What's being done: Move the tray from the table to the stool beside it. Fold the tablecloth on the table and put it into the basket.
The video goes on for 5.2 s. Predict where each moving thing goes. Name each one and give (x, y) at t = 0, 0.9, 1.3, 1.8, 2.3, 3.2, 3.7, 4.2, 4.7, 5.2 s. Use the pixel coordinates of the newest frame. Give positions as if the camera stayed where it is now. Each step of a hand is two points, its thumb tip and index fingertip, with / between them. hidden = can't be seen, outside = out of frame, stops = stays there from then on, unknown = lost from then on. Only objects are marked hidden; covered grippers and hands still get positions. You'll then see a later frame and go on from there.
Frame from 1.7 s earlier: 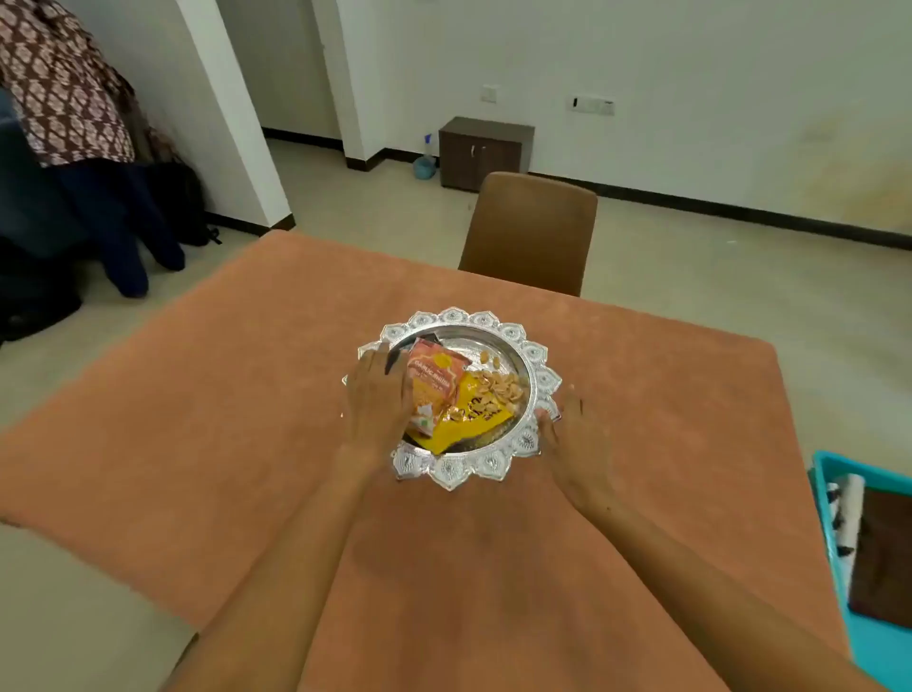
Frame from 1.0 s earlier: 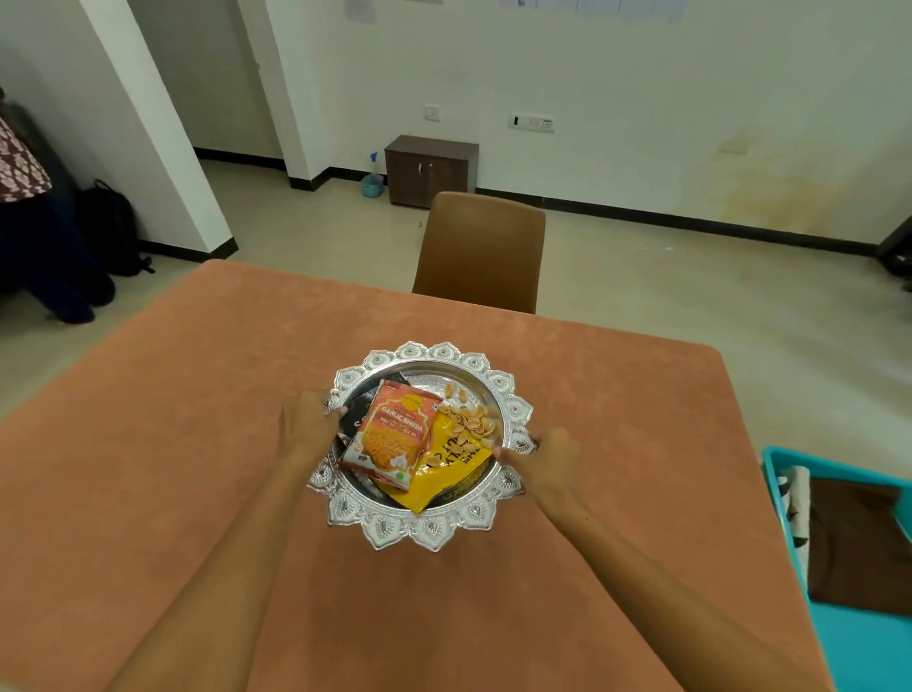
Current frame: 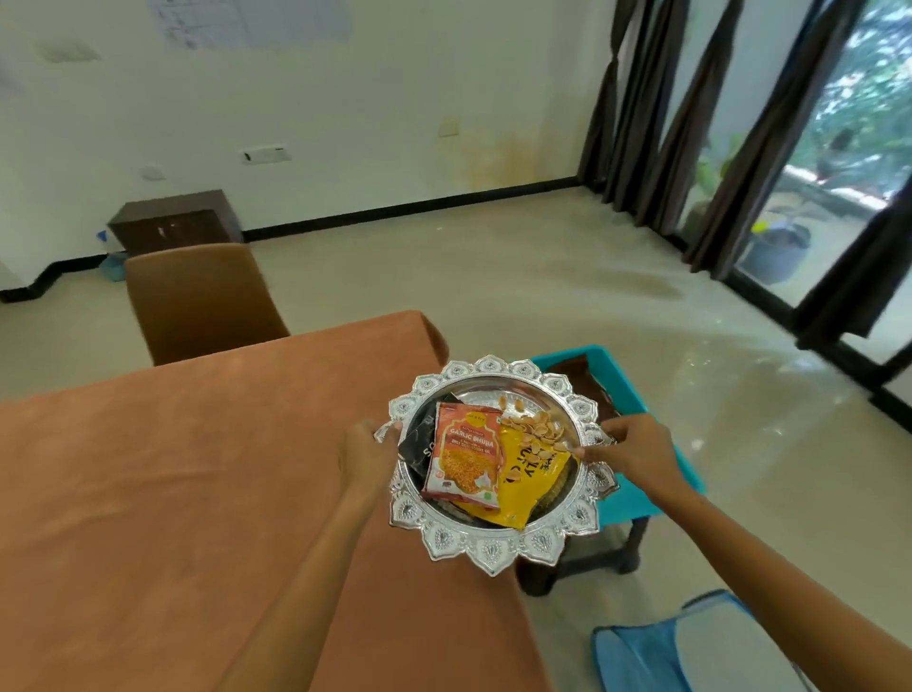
ornate silver tray with snack packets: (493, 461) (627, 444) (612, 465) (612, 475) (610, 465) (623, 453) stops
orange-brown tablecloth: (214, 528) (214, 528) (214, 528) (214, 528) (214, 528) (214, 528) (177, 605) (108, 599) (62, 576) (126, 555)
left hand: (398, 420)/(388, 448) (569, 406)/(549, 403) (570, 432)/(552, 426) (579, 446)/(565, 438) (575, 449)/(559, 439) (480, 652)/(450, 613) (437, 622)/(432, 592) (257, 549)/(256, 520) (117, 518)/(97, 497) (218, 522)/(210, 505)
right hand: (568, 448)/(603, 457) (688, 430)/(714, 432) (669, 443)/(679, 434) (672, 449)/(680, 438) (665, 431)/(662, 419) (515, 674)/(500, 634) (467, 612)/(467, 605) (330, 533)/(335, 491) (191, 511)/(193, 506) (299, 442)/(309, 430)

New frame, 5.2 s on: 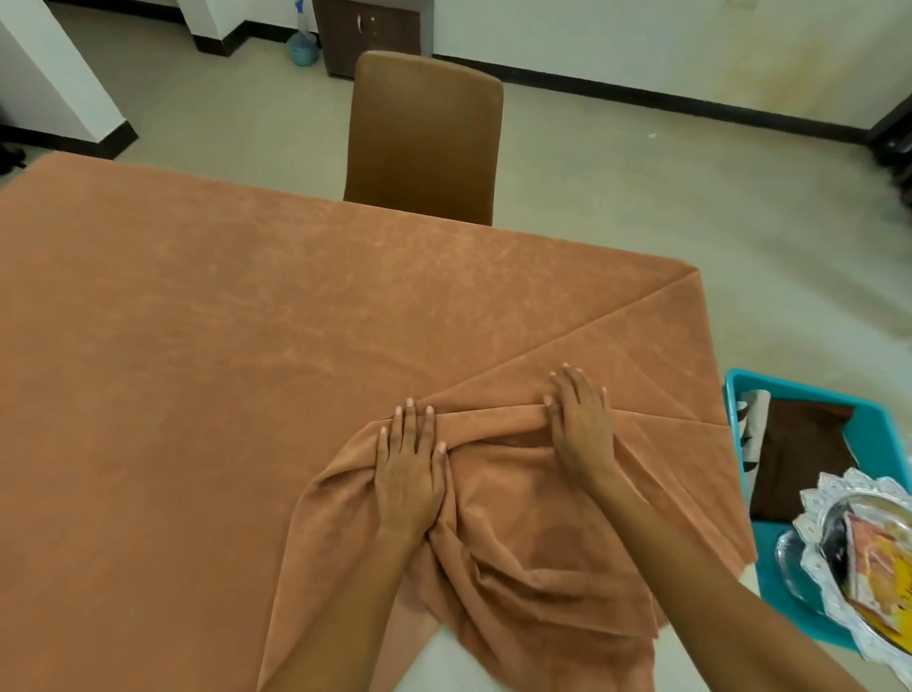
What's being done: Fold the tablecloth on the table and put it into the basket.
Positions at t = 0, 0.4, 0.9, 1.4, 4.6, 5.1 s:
orange-brown tablecloth: (342, 435) (363, 416) (372, 414) (375, 409) hidden (188, 414)
left hand: (438, 445)/(425, 414) (437, 431)/(428, 406) stops
right hand: (552, 398)/(554, 380) (549, 357)/(571, 319) (546, 340)/(550, 353) (540, 370)/(565, 341) unknown

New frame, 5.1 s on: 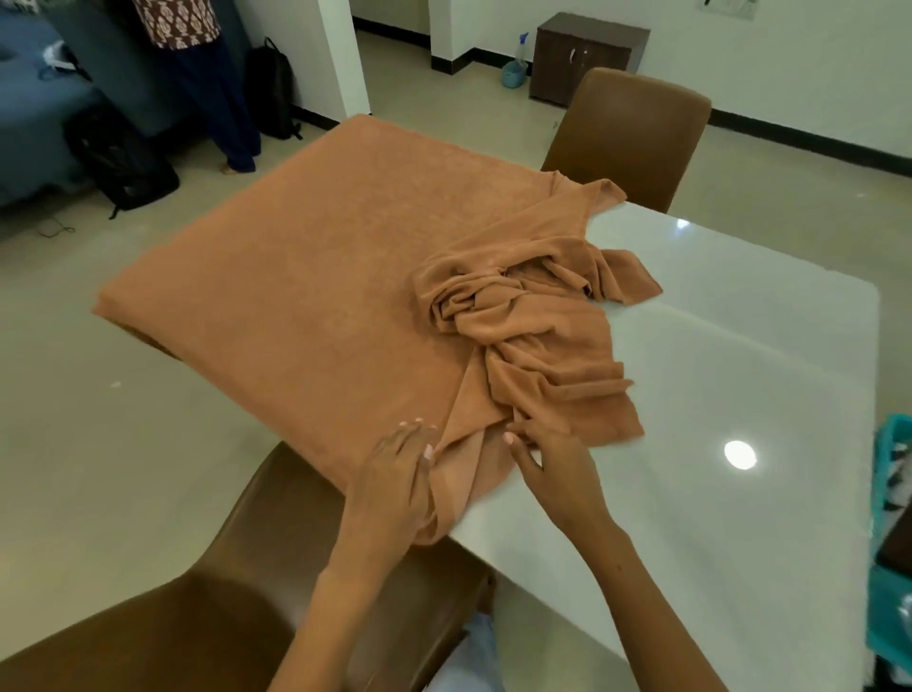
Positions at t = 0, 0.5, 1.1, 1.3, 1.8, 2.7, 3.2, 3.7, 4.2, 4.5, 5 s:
orange-brown tablecloth: (392, 307) (398, 293) (414, 300) (414, 300) (414, 300) (405, 315) (406, 317) (454, 294) (476, 303) (471, 297) (475, 283)
left hand: (426, 453)/(433, 434) outside outside outside outside (150, 281)/(178, 269) (233, 232)/(252, 214) (369, 192)/(403, 190) (418, 263)/(438, 277) (378, 236)/(398, 234) (314, 176)/(324, 176)
right hand: (505, 430)/(505, 432) outside/(386, 691) outside outside outside (165, 273)/(191, 273) (210, 219)/(250, 221) (449, 199)/(465, 182) (463, 294)/(501, 287) (430, 214)/(456, 217) (318, 168)/(364, 150)

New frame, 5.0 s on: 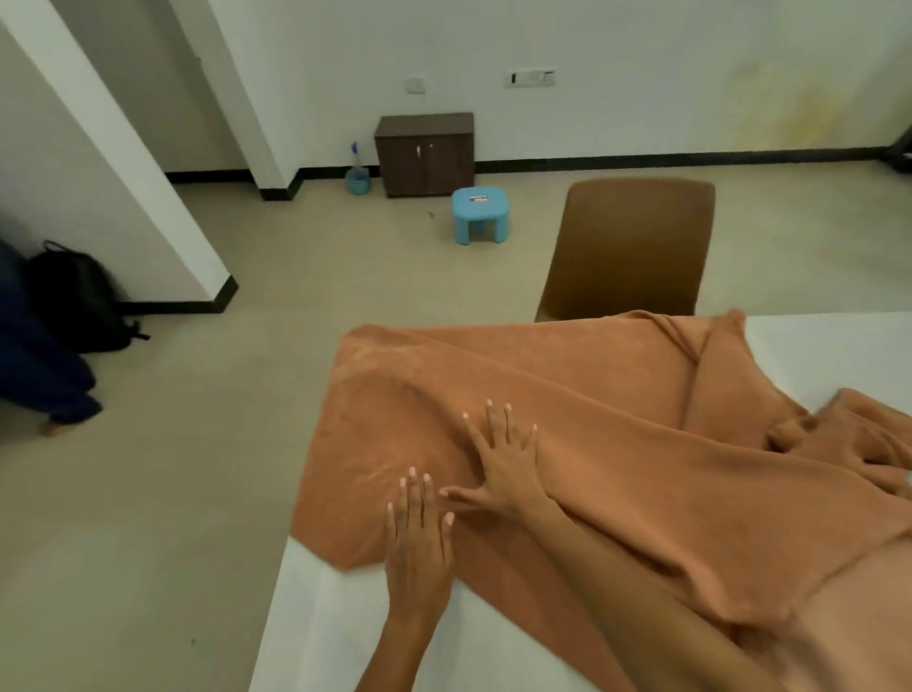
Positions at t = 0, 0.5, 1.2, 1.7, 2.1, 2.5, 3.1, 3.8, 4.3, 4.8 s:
orange-brown tablecloth: (627, 478) (613, 468) (616, 486) (619, 490) (620, 512) (653, 500) (693, 516) (806, 584) (782, 593) (739, 630)
left hand: (446, 508)/(429, 483) (455, 429)/(435, 394) (546, 479)/(522, 445) (760, 505)/(717, 440) (665, 513)/(629, 476) (494, 491)/(476, 467) (554, 479)/(527, 437) outside/(893, 526) (889, 589)/(891, 555) (830, 661)/(845, 617)
right hand: (440, 489)/(466, 413) (482, 450)/(467, 432) (557, 472)/(545, 446) outside (845, 558)/(852, 514) (518, 476)/(538, 425) (584, 492)/(572, 475) outside (911, 610)/(910, 570) (843, 682)/(855, 637)

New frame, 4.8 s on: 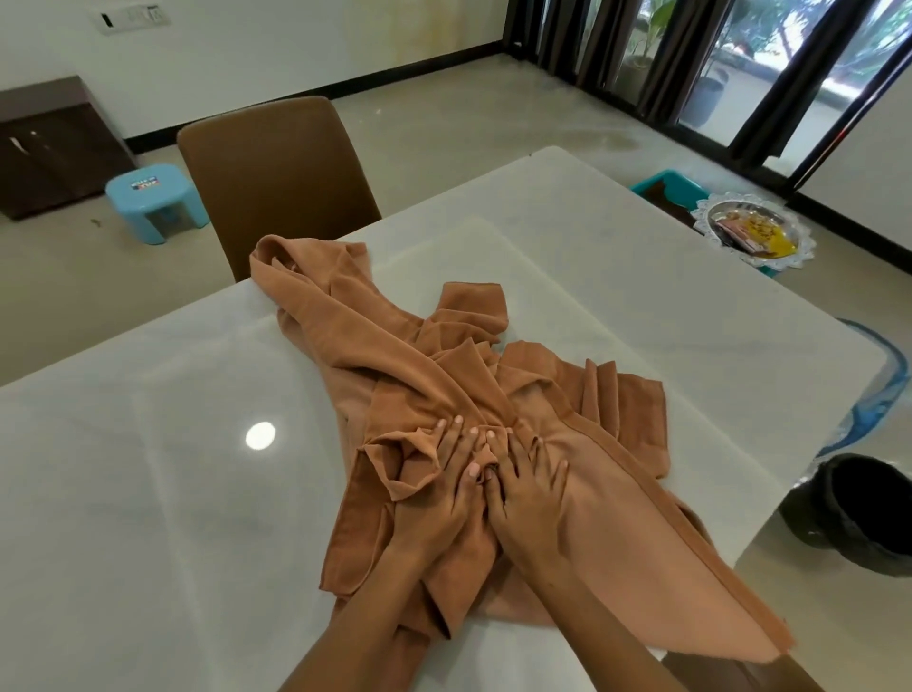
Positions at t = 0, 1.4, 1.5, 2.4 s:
orange-brown tablecloth: (492, 464) (397, 447) (395, 448) (450, 507)
left hand: (469, 465)/(473, 426) (422, 465)/(350, 426) (421, 463)/(351, 426) (425, 421)/(403, 373)
right hand: (490, 472)/(493, 433) (303, 402)/(300, 343) (312, 394)/(300, 354) (443, 480)/(431, 471)

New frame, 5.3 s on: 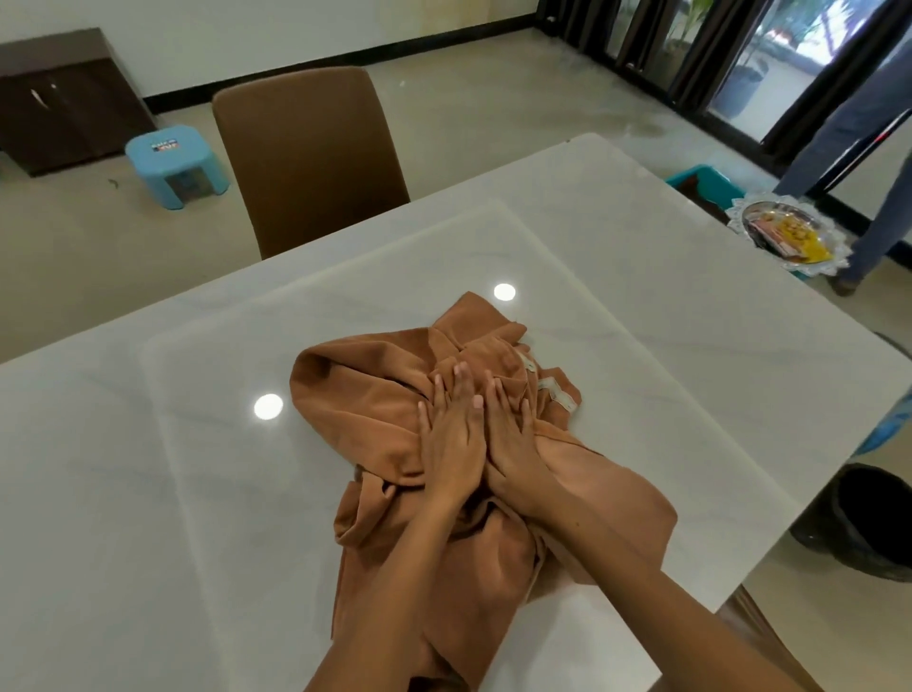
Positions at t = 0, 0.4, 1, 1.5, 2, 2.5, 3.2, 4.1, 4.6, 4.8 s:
orange-brown tablecloth: (470, 471) (467, 472) (459, 460) (461, 465) (465, 464) (463, 457) (466, 468) (467, 463) (475, 473) (481, 493)
left hand: (478, 402)/(462, 363) (485, 410)/(465, 373) (475, 408)/(453, 368) (492, 507)/(466, 375) (473, 493)/(412, 361) (475, 475)/(416, 387) (492, 495)/(429, 381) (480, 468)/(448, 423) (473, 464)/(450, 407) (489, 478)/(471, 447)
right hand: (471, 441)/(484, 385) (580, 469)/(602, 426) (494, 388)/(490, 365) (483, 447)/(474, 371) (499, 487)/(455, 373) (495, 480)/(453, 371) (493, 462)/(454, 381) (496, 476)/(449, 380) (487, 461)/(473, 410) (494, 476)/(494, 439)

